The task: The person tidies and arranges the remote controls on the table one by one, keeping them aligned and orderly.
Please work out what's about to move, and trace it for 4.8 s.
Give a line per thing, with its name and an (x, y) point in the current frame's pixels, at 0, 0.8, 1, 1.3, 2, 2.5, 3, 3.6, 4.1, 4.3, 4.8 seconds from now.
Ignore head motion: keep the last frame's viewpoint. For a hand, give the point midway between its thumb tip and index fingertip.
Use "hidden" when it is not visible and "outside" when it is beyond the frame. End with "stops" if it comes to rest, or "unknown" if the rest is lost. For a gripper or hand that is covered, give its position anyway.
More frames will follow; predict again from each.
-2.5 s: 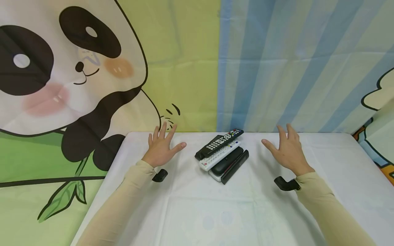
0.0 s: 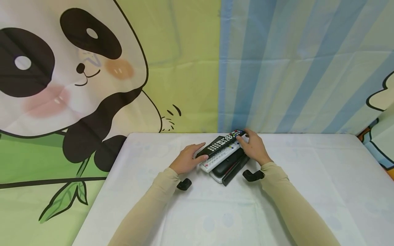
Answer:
black remote with white buttons: (220, 144) (221, 144) (220, 143) (217, 143) (207, 143) (197, 145) (186, 148) (173, 153) (165, 160) (163, 162) (161, 165)
left hand: (205, 150) (204, 149) (203, 148) (199, 148) (190, 153) (181, 157) (170, 162) (160, 170) (153, 178) (152, 180) (150, 182)
right hand: (240, 132) (240, 131) (241, 130) (238, 130) (226, 130) (212, 130) (200, 131) (188, 135) (178, 142) (176, 143) (170, 146)

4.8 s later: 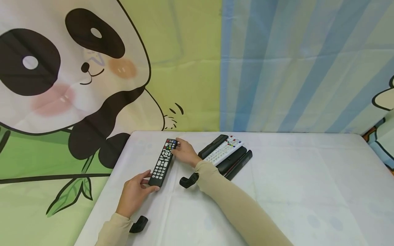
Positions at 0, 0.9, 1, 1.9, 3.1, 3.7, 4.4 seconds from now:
white remote with red logo: (222, 152) (222, 152) (222, 152) (222, 152) (222, 152) (222, 152) (212, 151)
left hand: (152, 179) (152, 181) (152, 181) (153, 171) (188, 155) (201, 157) (204, 162)
right hand: (172, 144) (170, 147) (170, 146) (177, 139) (215, 134) (224, 135) (236, 136)

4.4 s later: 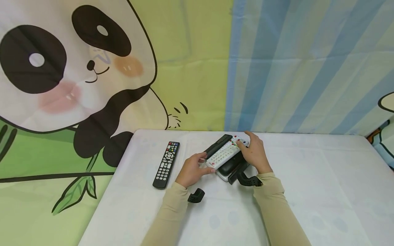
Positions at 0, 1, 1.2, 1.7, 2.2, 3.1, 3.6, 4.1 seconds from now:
white remote with red logo: (226, 153) (224, 153) (224, 154) (223, 154) (220, 152) (208, 153) (201, 154) (193, 159)
left hand: (209, 162) (210, 167) (210, 167) (210, 167) (206, 166) (196, 168) (191, 171) (184, 176)
right hand: (241, 136) (241, 139) (242, 139) (240, 138) (240, 135) (223, 133) (214, 134) (203, 136)

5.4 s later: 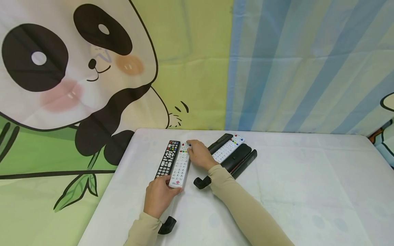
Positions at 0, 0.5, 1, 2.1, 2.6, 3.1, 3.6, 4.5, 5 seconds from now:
left hand: (175, 185) (175, 186) (174, 188) (174, 178) (179, 169) (189, 160) (197, 155) (206, 152) (208, 154)
right hand: (185, 145) (184, 146) (184, 148) (188, 144) (200, 139) (210, 134) (219, 132) (224, 133) (224, 134)

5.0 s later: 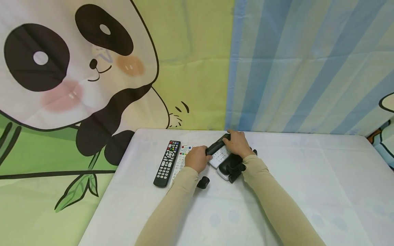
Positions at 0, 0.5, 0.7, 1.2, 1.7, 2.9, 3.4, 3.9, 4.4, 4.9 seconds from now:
small black remote with dark buttons: (217, 146) (216, 146) (216, 146) (214, 145) (211, 146) (205, 151) (203, 155) (200, 160) (199, 164) (196, 166)
left hand: (208, 154) (207, 153) (207, 152) (205, 152) (203, 156) (198, 162) (197, 164) (195, 168) (191, 173) (189, 177)
right hand: (224, 134) (224, 135) (224, 134) (221, 132) (218, 131) (212, 131) (207, 134) (202, 137) (197, 142) (195, 146)

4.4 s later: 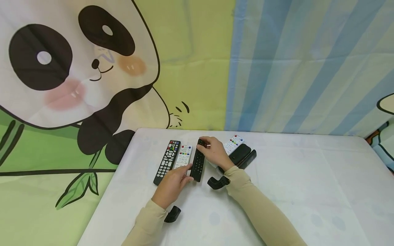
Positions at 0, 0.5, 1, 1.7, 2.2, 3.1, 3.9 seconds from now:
small black remote with dark buttons: (198, 162) (196, 164) (195, 167) (196, 170) (197, 170) (200, 163) (200, 163)
left hand: (191, 172) (189, 176) (188, 178) (188, 181) (188, 181) (190, 178) (213, 172)
right hand: (197, 142) (195, 146) (194, 149) (192, 154) (193, 155) (201, 150) (228, 146)

